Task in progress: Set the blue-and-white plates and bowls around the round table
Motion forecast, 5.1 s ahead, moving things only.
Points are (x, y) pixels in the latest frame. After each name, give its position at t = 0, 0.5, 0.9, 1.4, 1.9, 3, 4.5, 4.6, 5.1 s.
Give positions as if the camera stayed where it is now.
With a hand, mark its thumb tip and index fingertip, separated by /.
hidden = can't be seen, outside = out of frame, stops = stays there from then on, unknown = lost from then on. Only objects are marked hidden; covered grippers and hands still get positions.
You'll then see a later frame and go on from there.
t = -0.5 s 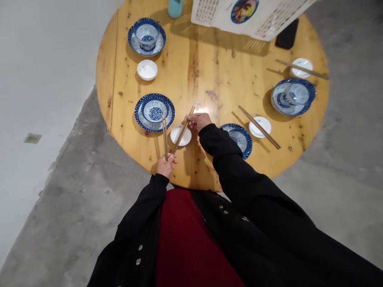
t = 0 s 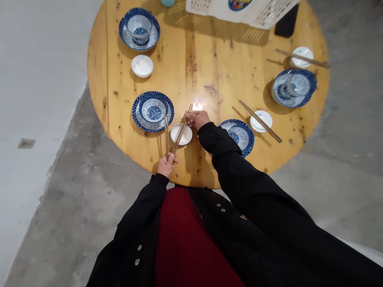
pair of wooden chopsticks: (167, 138) (157, 146) (193, 170) (170, 162) (135, 151) (79, 85) (123, 37) (125, 38) (132, 44)
left hand: (175, 152)/(176, 158) (163, 161)/(166, 162) (189, 181)/(194, 182) (120, 192)/(129, 181) (74, 218)/(85, 213) (75, 114)/(90, 126) (111, 62)/(111, 72) (113, 63)/(113, 72) (120, 70)/(118, 75)
right hand: (183, 114)/(188, 116) (198, 120)/(199, 123) (185, 167)/(179, 164) (161, 154)/(161, 154) (139, 144)/(143, 146) (86, 89)/(97, 99) (138, 51)/(140, 59) (141, 53)/(142, 60) (149, 59)/(149, 63)

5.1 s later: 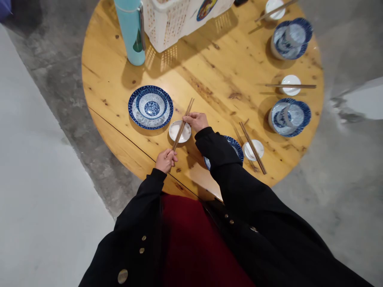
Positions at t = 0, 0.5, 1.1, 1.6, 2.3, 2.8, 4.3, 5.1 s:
left hand: (177, 150)/(176, 155) (174, 149)/(174, 154) (172, 148)/(172, 154) (158, 149)/(160, 154) (156, 153)/(157, 157) (144, 152)/(145, 155) (261, 231)/(258, 233) (179, 155)/(170, 147)

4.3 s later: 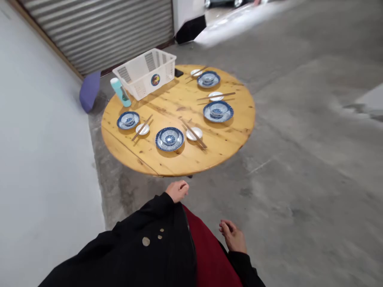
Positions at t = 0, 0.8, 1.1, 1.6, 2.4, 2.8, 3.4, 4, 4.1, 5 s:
pair of wooden chopsticks: (193, 133) (193, 133) (193, 133) (193, 133) (193, 133) (191, 130) (232, 126) (254, 122) (257, 117) hidden
pair of wooden chopsticks: (142, 128) (142, 128) (142, 128) (146, 121) (182, 134) (184, 129) (231, 121) (252, 121) (255, 117) (228, 90)
left hand: (187, 187)/(188, 192) (133, 138)/(131, 137) (140, 131)/(138, 129) (143, 128)/(142, 127) (186, 132)/(185, 136) (191, 132)/(190, 136) (243, 119)/(237, 129) (264, 113)/(261, 126) (263, 109)/(263, 122) (235, 83)/(237, 94)
right hand: (222, 222)/(220, 223) (211, 210)/(212, 213) (206, 209)/(207, 212) (200, 202)/(201, 206) (208, 153)/(210, 151) (198, 143)/(201, 145) (234, 148)/(231, 153) (253, 148)/(251, 151) (257, 140)/(253, 145) (245, 92)/(241, 95)

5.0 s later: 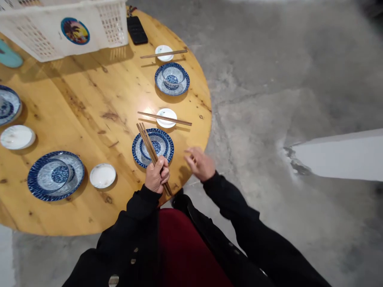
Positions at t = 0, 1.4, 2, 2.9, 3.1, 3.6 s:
pair of wooden chopsticks: (154, 159) (267, 108) (267, 96) (265, 33) (246, 24) (243, 6)
pair of wooden chopsticks: (165, 119) (237, 111) (250, 97) hidden hidden hidden
left hand: (164, 156)/(166, 166) (276, 101)/(261, 116) (286, 80)/(273, 98) (288, 14)/(277, 34) outside/(256, 14) outside/(233, 8)

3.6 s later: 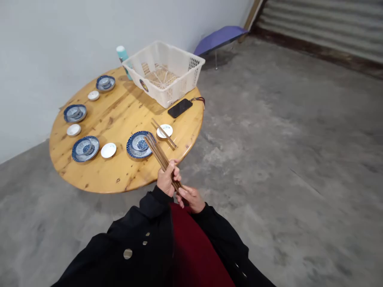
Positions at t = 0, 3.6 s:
pair of wooden chopsticks: (165, 167) (189, 91)
left hand: (176, 159)/(178, 162) (194, 113)/(189, 115)
right hand: (179, 189)/(178, 196) (178, 89)/(178, 98)

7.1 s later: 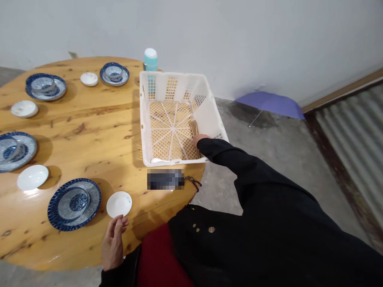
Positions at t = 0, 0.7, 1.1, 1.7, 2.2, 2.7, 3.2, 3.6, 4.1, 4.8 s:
left hand: (121, 218)/(123, 217) (120, 217)/(123, 216) (123, 235)/(126, 235) (111, 282)/(117, 277) outside outside unknown

